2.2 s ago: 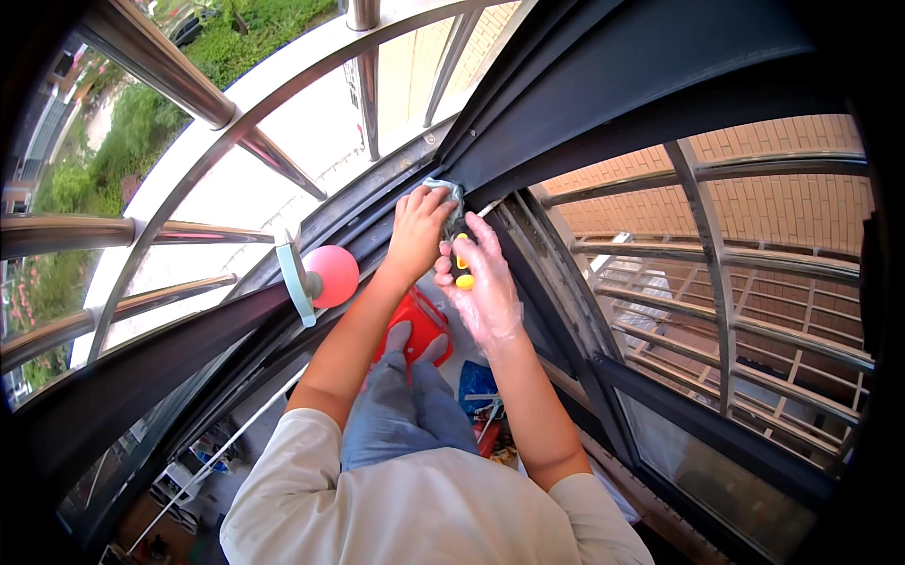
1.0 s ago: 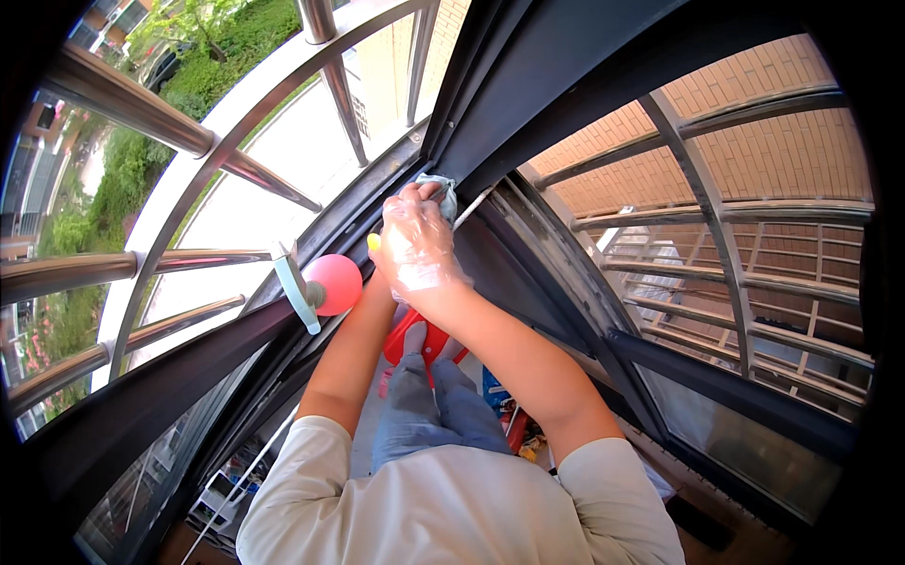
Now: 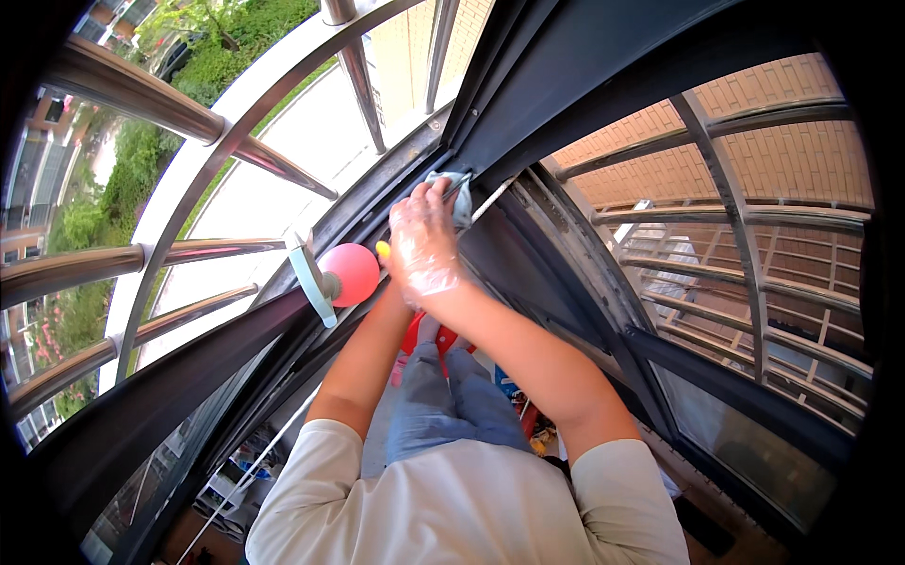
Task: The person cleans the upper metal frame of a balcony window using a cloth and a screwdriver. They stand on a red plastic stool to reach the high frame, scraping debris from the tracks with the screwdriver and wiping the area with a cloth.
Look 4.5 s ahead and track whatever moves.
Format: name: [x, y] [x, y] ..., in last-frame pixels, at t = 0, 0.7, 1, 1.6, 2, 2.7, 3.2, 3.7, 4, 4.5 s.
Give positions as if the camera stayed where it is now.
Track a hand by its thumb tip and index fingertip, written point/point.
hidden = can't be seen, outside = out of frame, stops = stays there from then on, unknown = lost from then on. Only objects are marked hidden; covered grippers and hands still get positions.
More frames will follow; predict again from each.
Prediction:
gray-green cleaning cloth: [457, 195] [462, 192] [465, 182] [461, 188] [434, 216] [434, 223] [433, 195] [433, 199] [428, 203] [441, 181]
black and yellow screwdriver: [386, 247] [384, 223] [457, 256] [490, 254] [497, 244] [530, 256] [529, 273] [537, 283] [541, 290] [500, 261]
left hand: [435, 226]/[441, 200] [462, 201]/[452, 180] [463, 210]/[462, 186] [457, 215]/[459, 187] [423, 240]/[428, 214] [429, 241]/[428, 217] [436, 199]/[435, 183] [420, 196]/[428, 184] [422, 206]/[426, 188] [448, 187]/[435, 176]
right hand: [388, 241]/[407, 204] [391, 227]/[396, 204] [446, 252]/[449, 234] [470, 244]/[470, 228] [471, 243]/[476, 229] [515, 258]/[512, 241] [509, 279]/[511, 256] unknown

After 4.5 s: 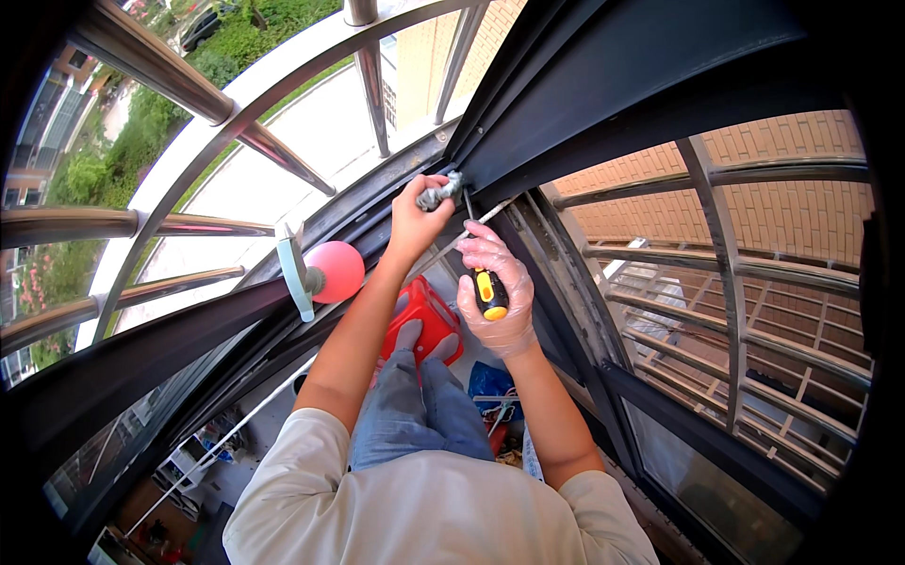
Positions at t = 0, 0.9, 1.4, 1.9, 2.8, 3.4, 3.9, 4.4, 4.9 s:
gray-green cleaning cloth: [440, 192] [428, 176] [437, 177] [445, 173] [443, 175] [449, 173] [447, 177] stops
black and yellow screwdriver: [485, 280] [496, 279] [477, 278] [458, 253] [384, 215] [406, 240] [390, 208] [435, 270] [451, 259]
left hand: [446, 199]/[435, 186] [441, 193]/[431, 182] [434, 186]/[433, 180] [445, 177]/[441, 176] [444, 183]/[445, 171] [450, 180]/[451, 173] [443, 190]/[441, 183] [435, 182]/[427, 174] [431, 170]/[424, 169]
right hand: [466, 278]/[472, 260] [474, 275]/[483, 258] [460, 272]/[462, 256] [443, 248]/[444, 231] [390, 210]/[395, 192] [396, 237]/[405, 213] [381, 209]/[389, 191] [420, 262]/[422, 245] [437, 253]/[438, 238]

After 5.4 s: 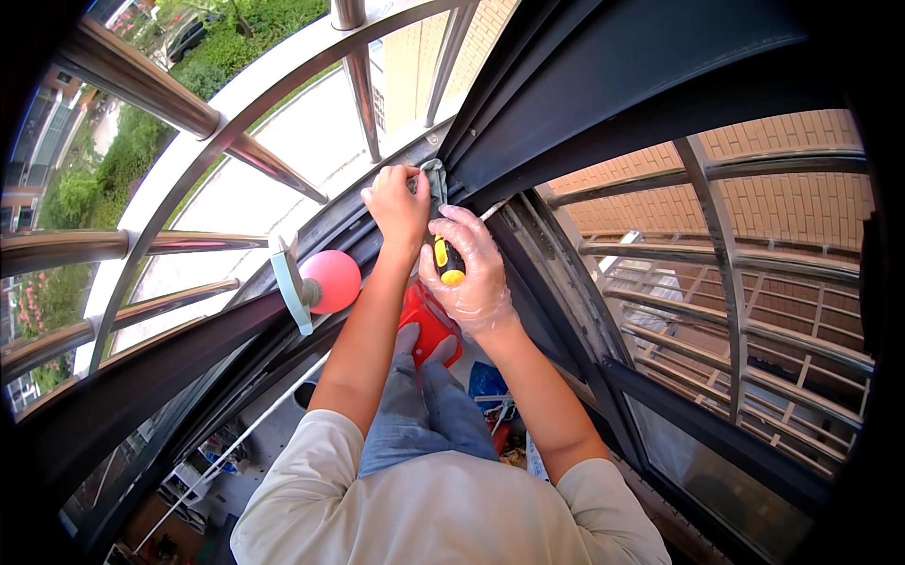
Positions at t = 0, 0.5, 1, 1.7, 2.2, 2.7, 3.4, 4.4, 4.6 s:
black and yellow screwdriver: [444, 254] [426, 237] [393, 222] [384, 232] [394, 223] [394, 112] [391, 109] [439, 248] [444, 255]
left hand: [420, 176]/[413, 177] [425, 188]/[424, 179] [422, 201]/[422, 178] [423, 201]/[415, 177] [420, 203]/[411, 176] [424, 202]/[426, 190] [416, 214]/[420, 193] [423, 217]/[424, 199] [415, 213]/[418, 197]
right hand: [428, 249]/[439, 224] [411, 229]/[422, 206] [381, 229]/[400, 196] [386, 218]/[391, 177] [390, 228]/[399, 198] [382, 138]/[408, 121] [372, 138]/[407, 140] [424, 242]/[435, 221] [427, 249]/[440, 229]

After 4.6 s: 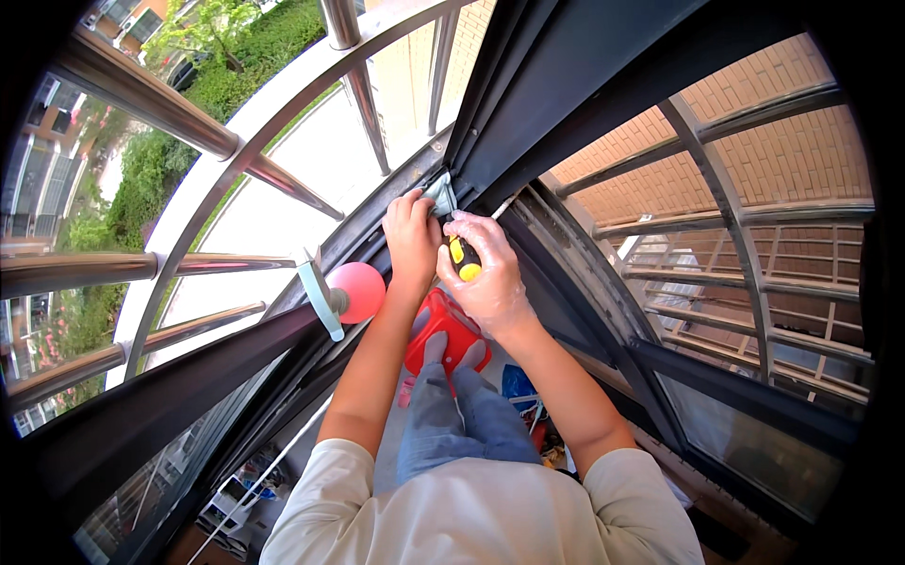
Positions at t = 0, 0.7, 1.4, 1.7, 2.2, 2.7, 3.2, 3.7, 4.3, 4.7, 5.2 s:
gray-green cleaning cloth: [441, 195] [444, 182] [443, 184] [449, 178] [447, 182] [448, 183] [448, 179] [417, 206] [400, 219] [426, 195] [435, 197]
black and yellow screwdriver: [461, 251] [432, 228] [426, 234] [429, 212] [411, 220] [427, 232] [425, 222] [487, 260] [530, 276] [503, 251] [479, 235]
left hand: [429, 218]/[430, 203] [439, 217]/[432, 202] [435, 211]/[421, 191] [435, 205]/[424, 189] [435, 212]/[428, 197] [439, 216]/[430, 205] [434, 221]/[426, 210] [427, 225]/[410, 202] [404, 225]/[393, 219] [433, 211]/[424, 190] [442, 221]/[421, 197]
right hand: [445, 248]/[454, 227] [423, 228]/[430, 202] [414, 226]/[424, 202] [415, 215]/[424, 191] [401, 226]/[415, 198] [413, 229]/[424, 203] [411, 223]/[422, 199] [469, 262]/[476, 241] [521, 281]/[523, 261] [490, 255]/[491, 232] [466, 242]/[465, 219]

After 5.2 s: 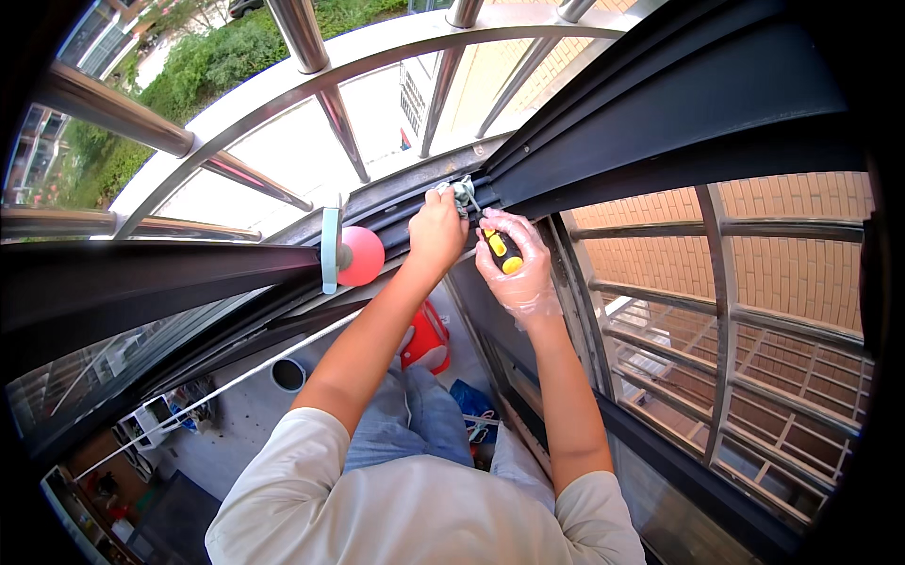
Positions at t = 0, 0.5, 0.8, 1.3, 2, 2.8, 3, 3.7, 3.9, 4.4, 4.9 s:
gray-green cleaning cloth: [462, 196] [441, 202] [436, 204] [430, 209] [443, 233] [453, 247] [431, 290] [428, 292] [440, 255] [480, 184] [474, 196]
black and yellow screwdriver: [496, 244] [492, 203] [497, 192] [476, 193] [485, 280] [561, 325] [545, 315] [530, 324] [556, 346] [551, 324] [525, 294]
left hand: [460, 221]/[449, 192] [436, 226]/[431, 201] [421, 229]/[418, 206] [430, 234]/[417, 202] [435, 240]/[411, 222] [445, 230]/[459, 224] [414, 279]/[430, 276] [422, 284]/[432, 277] [439, 251]/[446, 240] [461, 196]/[468, 175] [475, 178]/[477, 178]
right hand: [482, 247]/[489, 224] [468, 199]/[471, 188] [476, 191]/[485, 182] [453, 194]/[461, 186] [493, 280]/[483, 268] [578, 338]/[577, 321] [558, 328]/[558, 312] [538, 336]/[540, 315] [565, 353]/[565, 335] [550, 339]/[560, 318] [540, 316]/[535, 279]

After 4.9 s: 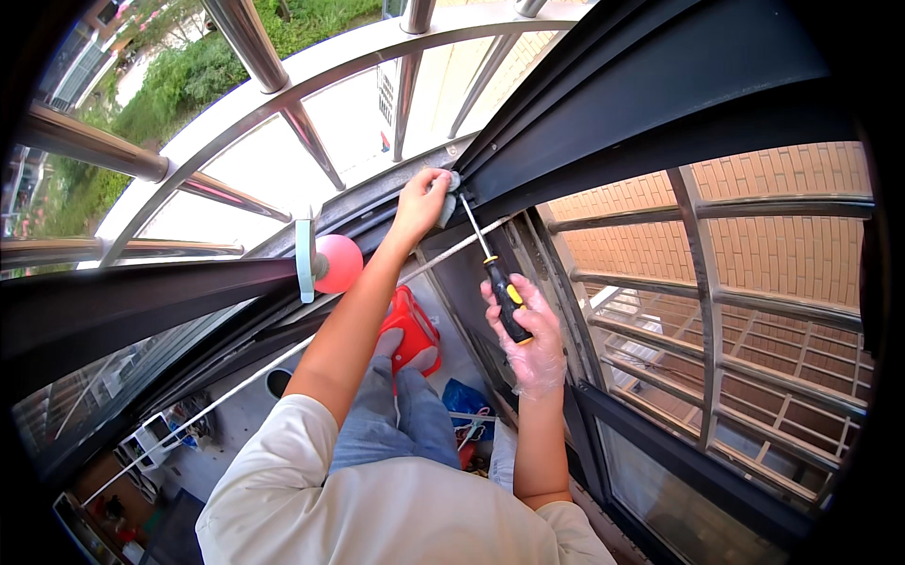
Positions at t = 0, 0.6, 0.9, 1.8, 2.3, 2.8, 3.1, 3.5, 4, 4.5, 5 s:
gray-green cleaning cloth: [448, 196] [444, 178] [447, 178] [451, 181] [451, 177] [454, 167] [451, 180] [437, 192] [453, 207] [464, 193] [493, 168]
black and yellow screwdriver: [502, 290] [483, 271] [471, 246] [433, 233] [438, 237] [441, 232] [448, 234] [451, 272] [463, 278] [456, 247] [477, 265]
left hand: [448, 178]/[451, 178] [442, 183]/[441, 170] [434, 183]/[437, 165] [437, 183]/[448, 172] [448, 182]/[451, 171] [453, 174]/[455, 162] [443, 181]/[445, 170] [428, 200]/[430, 190] [456, 211]/[449, 199] [462, 195]/[458, 187] [488, 185]/[489, 170]
right hand: [518, 311]/[511, 275] [485, 285]/[488, 263] [467, 257]/[472, 241] [443, 218]/[430, 225] [447, 219]/[432, 226] [452, 214]/[436, 223] [453, 210]/[440, 218] [455, 264]/[440, 259] [467, 272]/[452, 266] [463, 232]/[450, 237] [486, 259]/[462, 259]

